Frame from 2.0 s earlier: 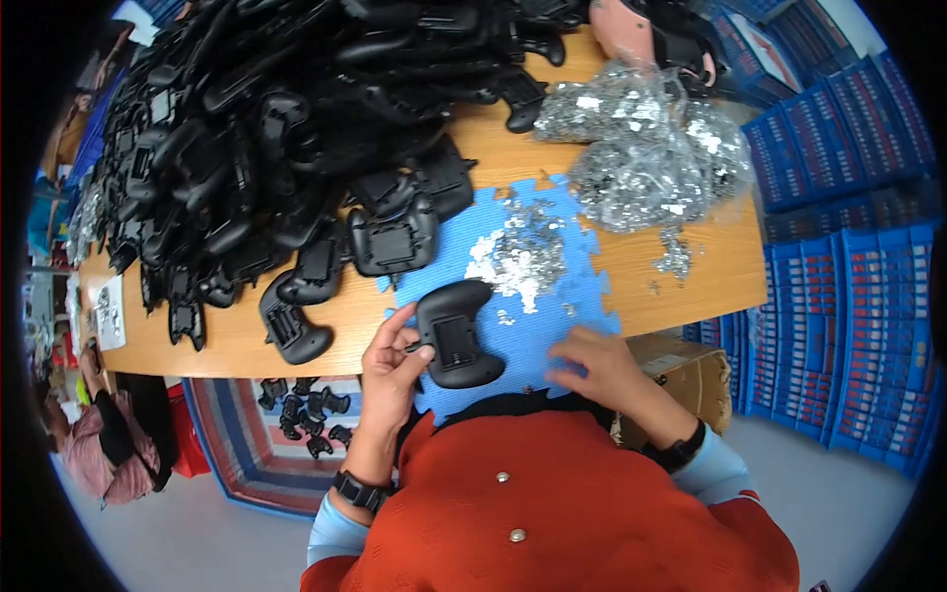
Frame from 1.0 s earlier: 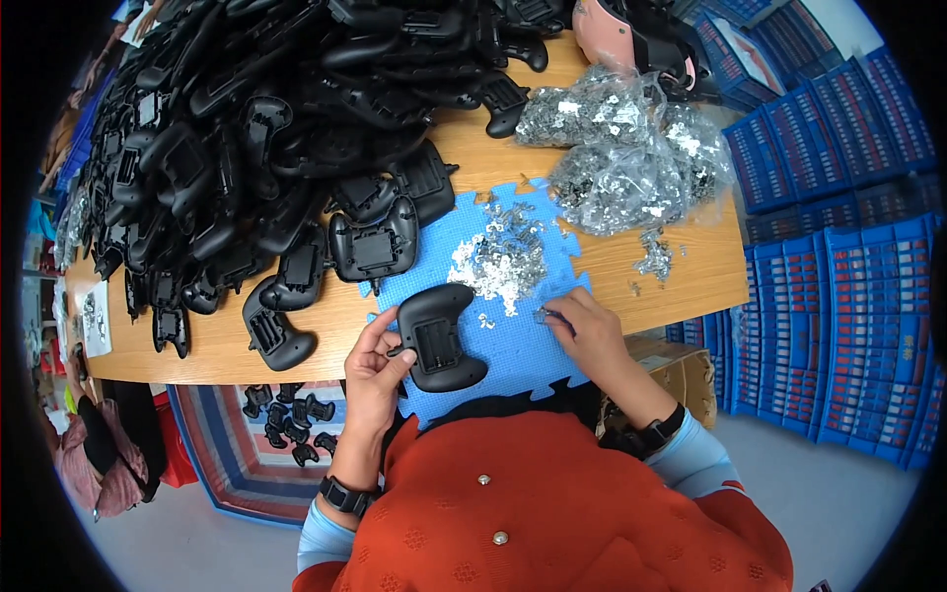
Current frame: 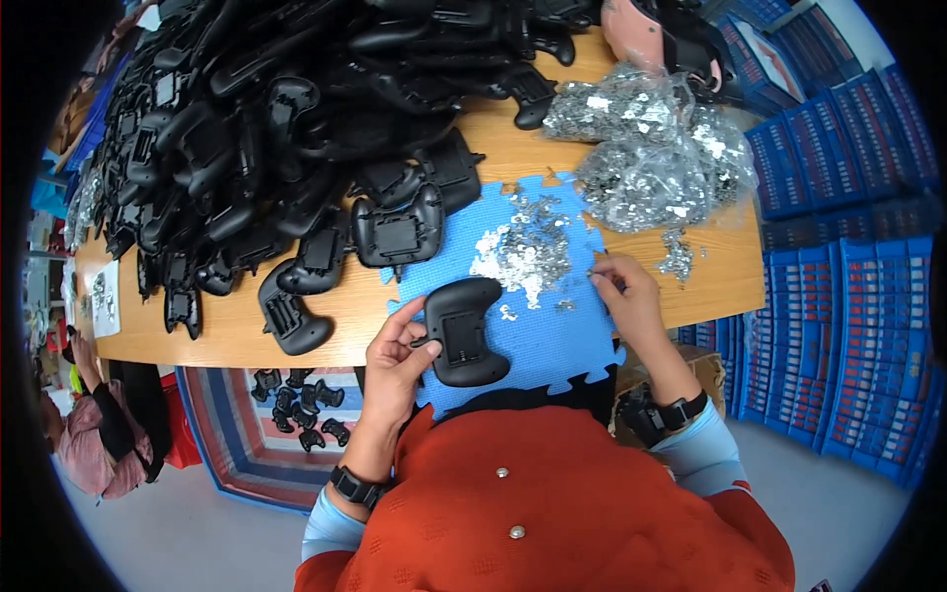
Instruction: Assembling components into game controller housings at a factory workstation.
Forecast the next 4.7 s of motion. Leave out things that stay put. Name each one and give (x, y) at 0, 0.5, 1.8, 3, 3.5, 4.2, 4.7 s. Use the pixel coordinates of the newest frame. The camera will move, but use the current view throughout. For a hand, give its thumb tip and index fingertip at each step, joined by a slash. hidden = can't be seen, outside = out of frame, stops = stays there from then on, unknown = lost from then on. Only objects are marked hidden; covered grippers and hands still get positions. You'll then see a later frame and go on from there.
black game controller housing: (463, 333) (469, 338) (480, 352) (481, 353) (481, 351) (476, 356) (436, 364)
thin metal pick tool: (601, 272) (599, 275) (531, 310) (507, 333) (524, 321) (531, 290) (496, 326)
left hand: (439, 348)/(424, 299) (444, 351)/(430, 302) (459, 355)/(449, 312) (463, 362)/(451, 313) (460, 357)/(450, 312) (466, 346)/(450, 308) (418, 339)/(446, 330)
right hand: (595, 280)/(599, 268) (595, 277)/(594, 268) (503, 333)/(498, 316) (498, 342)/(501, 328) (503, 335)/(505, 317) (499, 315)/(506, 320) (471, 343)/(470, 322)

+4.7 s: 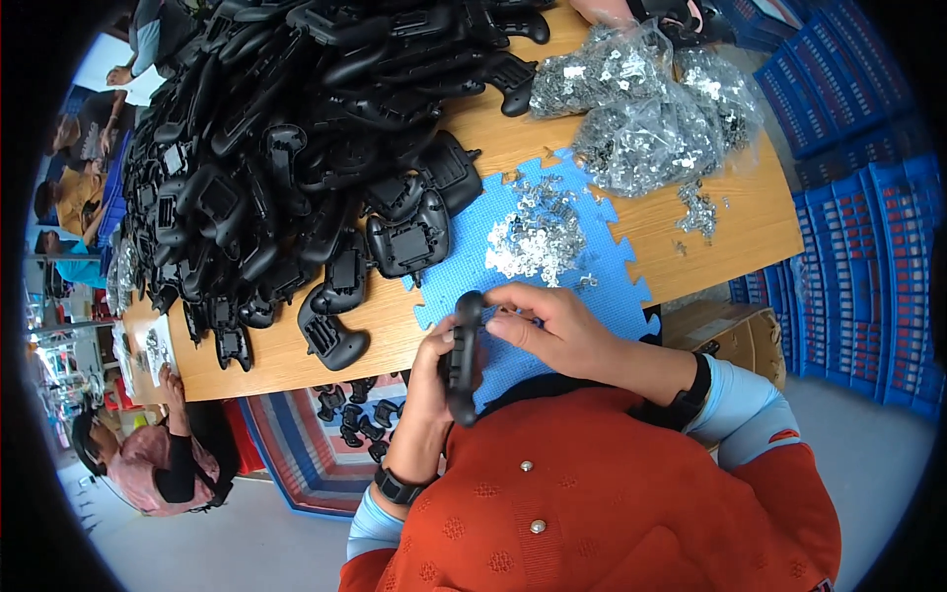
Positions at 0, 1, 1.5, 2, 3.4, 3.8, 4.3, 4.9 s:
black game controller housing: (465, 358) (462, 354) (469, 332) (471, 328) (491, 328) (485, 335) (474, 319) (465, 311)
thin metal pick tool: (513, 312) (486, 327) (586, 284) (709, 217) (578, 282) (602, 282) hidden hidden
left hand: (446, 337)/(474, 324) (448, 331)/(488, 328) (454, 328)/(450, 306) (441, 334)/(448, 301) (473, 329)/(469, 296) (461, 344)/(458, 307) (456, 334)/(438, 296) (337, 331)/(295, 295)
right hand: (490, 333)/(489, 312) (487, 327)/(476, 284) (567, 287)/(575, 266) (701, 218)/(707, 208) (570, 288)/(568, 275) (596, 282)/(599, 274) (669, 233)/(672, 218) (698, 167)/(694, 149)

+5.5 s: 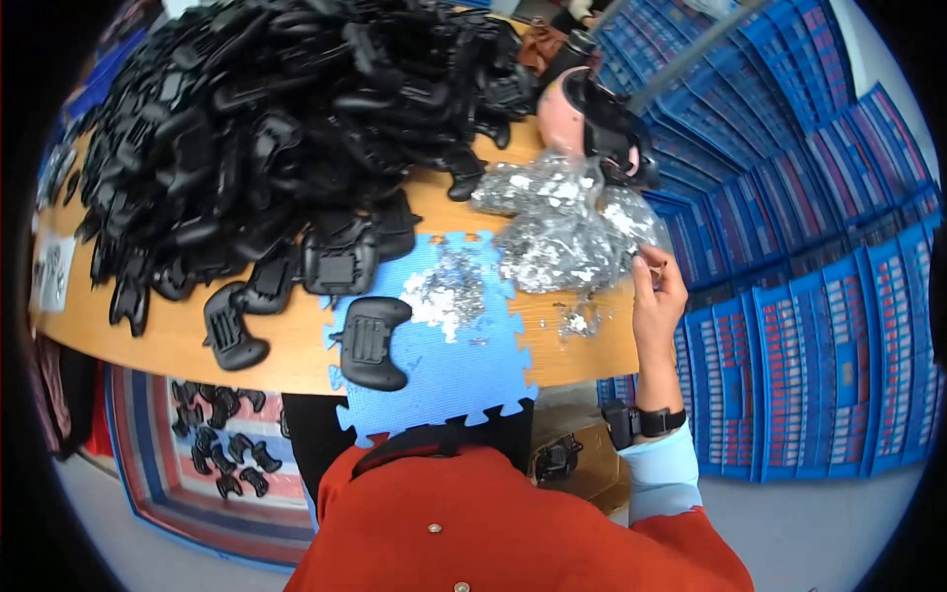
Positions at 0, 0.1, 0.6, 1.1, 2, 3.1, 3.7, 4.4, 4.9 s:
left hand: (211, 237)/(226, 204) (218, 240)/(234, 208) (215, 277)/(224, 254) (180, 392)/(176, 373) (278, 449)/(258, 421) (269, 463)/(256, 438) (275, 456)/(266, 439) (353, 416)/(336, 384) (383, 395)/(339, 329)
right hand: (635, 259)/(638, 248) (658, 275)/(661, 267) (647, 266)/(652, 258) (571, 267)/(578, 253) (495, 235)/(497, 228) (372, 253)/(372, 248) (530, 319)/(532, 313) (464, 387)/(472, 373) (502, 371)/(507, 361)

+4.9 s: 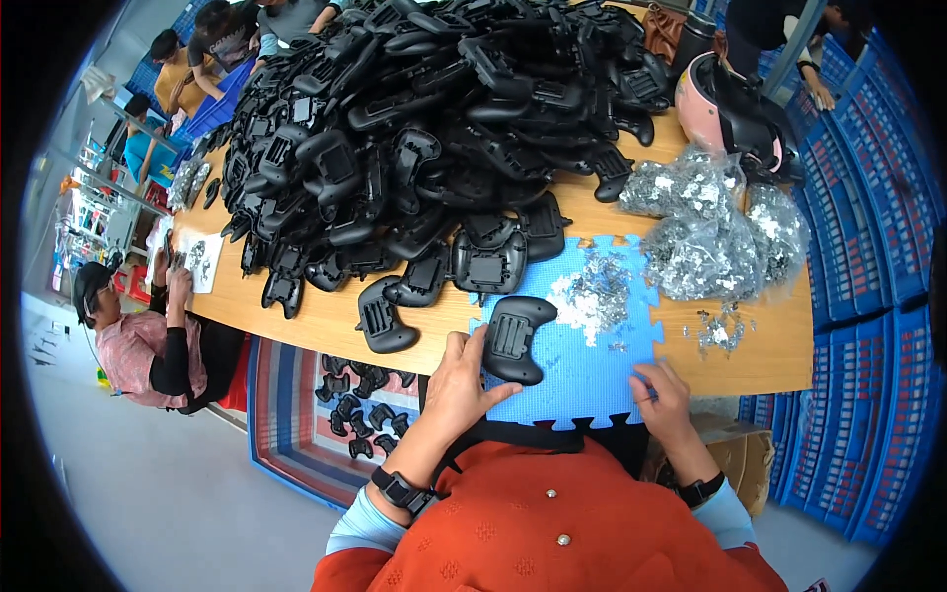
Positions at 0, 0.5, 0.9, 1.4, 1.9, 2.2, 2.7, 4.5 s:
black game controller housing: (515, 339) (515, 339) (518, 340) (514, 339) (511, 340) (490, 336) (455, 345) (414, 340)
thin metal pick tool: (647, 386) (559, 400) (555, 382) (540, 383) (541, 386) (530, 393) (468, 368) (427, 339)
left hand: (515, 389)/(482, 327) (515, 387)/(482, 324) (520, 388)/(485, 326) (514, 386)/(482, 327) (508, 380)/(483, 325) (476, 362)/(458, 317) (450, 369)/(429, 319) (411, 361)/(394, 317)
right hand: (633, 380)/(639, 370) (555, 390)/(563, 364) (547, 393)/(555, 359) (538, 396)/(544, 361) (535, 391)/(542, 363) (519, 394)/(520, 363) (490, 351)/(448, 324) (443, 321)/(407, 308)

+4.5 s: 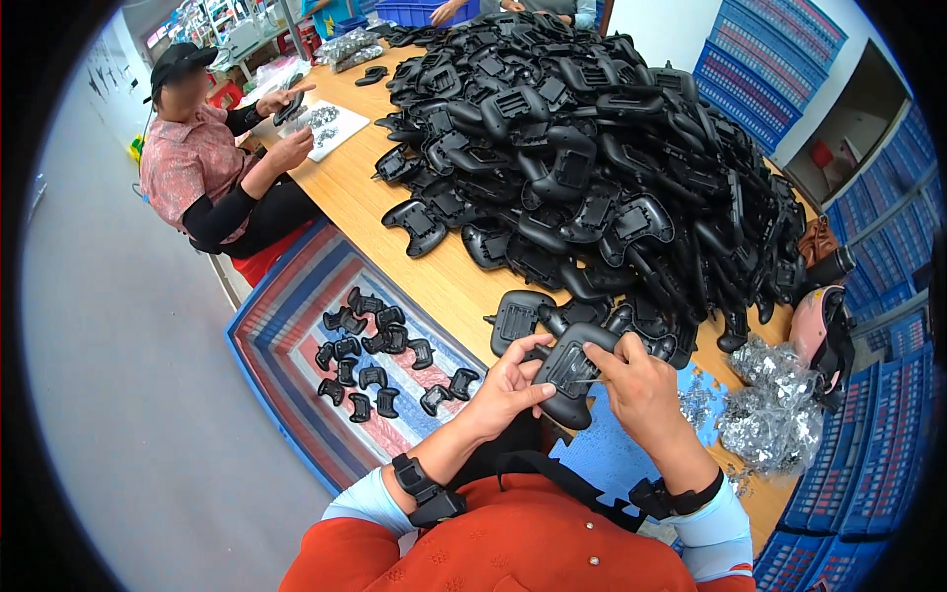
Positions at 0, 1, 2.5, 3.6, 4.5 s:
black game controller housing: (573, 373) (576, 373) (587, 378) stops
thin metal pick tool: (589, 380) (592, 388) (596, 391) stops
left hand: (556, 388)/(551, 337) (558, 389)/(553, 338) (572, 391)/(566, 344) stops
right hand: (609, 374)/(593, 347) (607, 380)/(589, 350) (618, 385)/(603, 357) stops

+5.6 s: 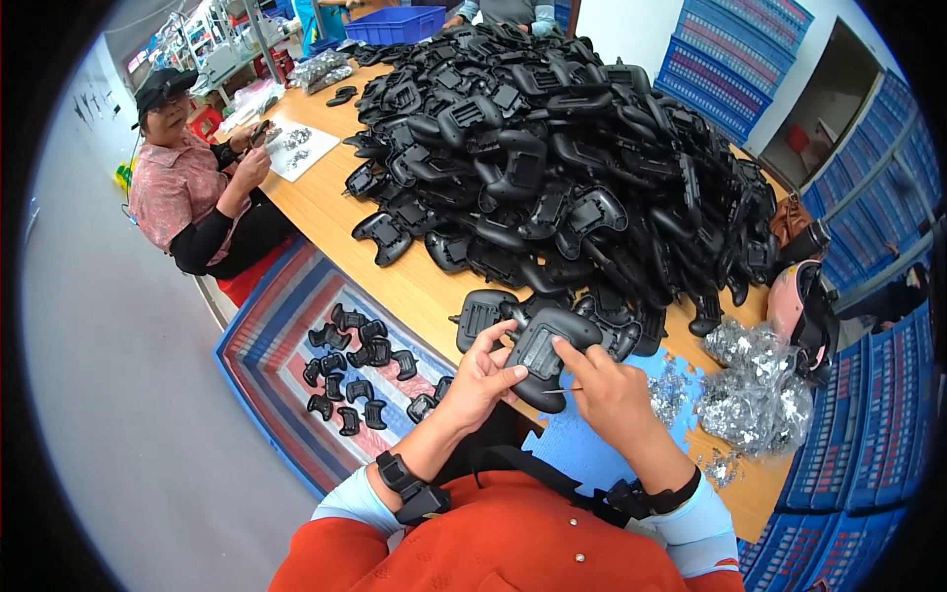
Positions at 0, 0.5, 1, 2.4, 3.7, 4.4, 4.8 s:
black game controller housing: (547, 355) (495, 319) (469, 320) (445, 310) (393, 323) (419, 399) (502, 373)
thin metal pick tool: (564, 391) (498, 369) (473, 354) (459, 354) hidden hidden (833, 559)
left hand: (525, 370)/(516, 324) (472, 328)/(465, 292) (450, 330)/(443, 294) (426, 321)/(416, 292) (380, 338)/(366, 321) (408, 424)/(390, 405) (482, 397)/(471, 369)
right hand: (577, 377)/(559, 341) (528, 360)/(502, 309) (496, 338)/(472, 298) (480, 342)/(452, 301) unknown

